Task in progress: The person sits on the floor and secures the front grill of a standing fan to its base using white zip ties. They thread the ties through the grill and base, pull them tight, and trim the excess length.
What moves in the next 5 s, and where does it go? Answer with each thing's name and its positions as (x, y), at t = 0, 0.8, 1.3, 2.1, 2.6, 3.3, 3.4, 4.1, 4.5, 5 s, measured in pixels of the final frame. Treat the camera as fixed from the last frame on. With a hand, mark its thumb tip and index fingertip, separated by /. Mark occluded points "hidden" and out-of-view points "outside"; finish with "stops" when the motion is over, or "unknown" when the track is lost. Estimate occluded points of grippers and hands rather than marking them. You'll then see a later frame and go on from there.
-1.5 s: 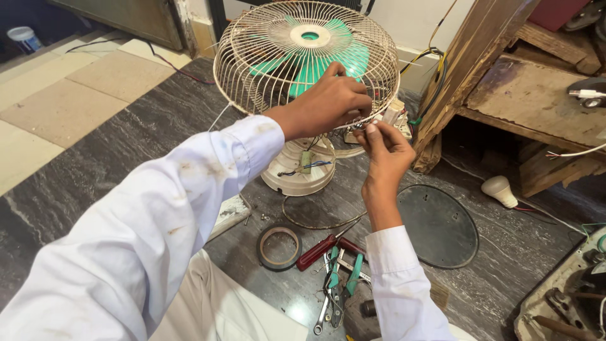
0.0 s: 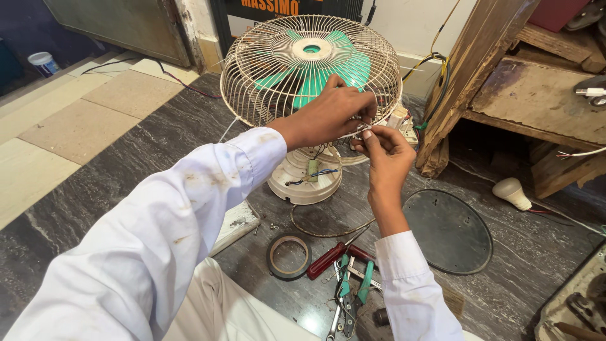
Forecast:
white zip tie: (364, 131) (372, 128) (374, 127) (370, 134) (380, 132) (366, 143) (353, 146) (342, 150) (338, 151) (331, 154)
left hand: (361, 126)/(367, 116) (368, 129)/(370, 124) (370, 135)/(370, 125) (362, 139)/(367, 122) (357, 129)/(363, 121) (352, 128)/(358, 118) (341, 137)/(344, 129) (334, 141)/(336, 133) (331, 139)/(328, 134) (298, 188)/(312, 189)
right hand: (367, 132)/(367, 128) (371, 131)/(376, 126) (376, 129)/(376, 129) (398, 132)/(393, 133) (402, 130)/(393, 128) (384, 141)/(386, 139) (372, 145)/(373, 145) (366, 151)/(365, 153) (364, 153)/(363, 153) (388, 145)/(363, 149)

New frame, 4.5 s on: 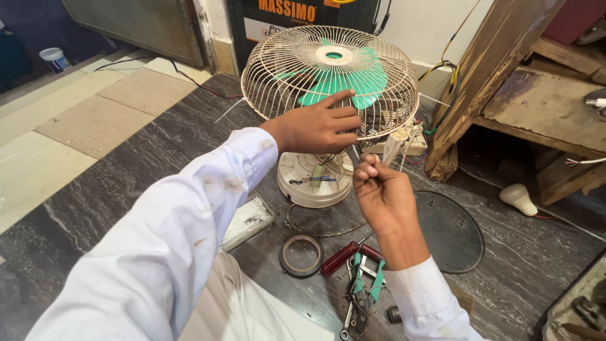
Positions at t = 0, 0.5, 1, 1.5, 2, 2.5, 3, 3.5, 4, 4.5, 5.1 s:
white fan with green blades: (327, 103) (327, 104) (327, 104) (327, 104) (327, 104) (327, 104) (325, 103) (332, 105) (350, 119) stops
white zip tie: hidden hidden hidden hidden (326, 166) (419, 157) (407, 162) (383, 185) (351, 181) (381, 180) (414, 158)
left hand: (344, 142)/(342, 138) (308, 190)/(322, 192) (241, 224)/(244, 214) (242, 209)/(242, 207) (304, 181)/(304, 174) (403, 138)/(403, 107) (371, 129)/(387, 114) (356, 146)/(364, 129) (322, 161)/(333, 146) (340, 147)/(341, 118) (362, 157)/(365, 147)
right hand: (376, 157)/(376, 157) (401, 150)/(376, 153) (394, 154)/(373, 161) (397, 152)/(378, 160) (342, 165)/(336, 163) (425, 147)/(413, 149) (419, 148)/(410, 144) (375, 167)/(373, 154) (354, 190)/(346, 176) (379, 170)/(373, 172) (414, 160)/(407, 155)

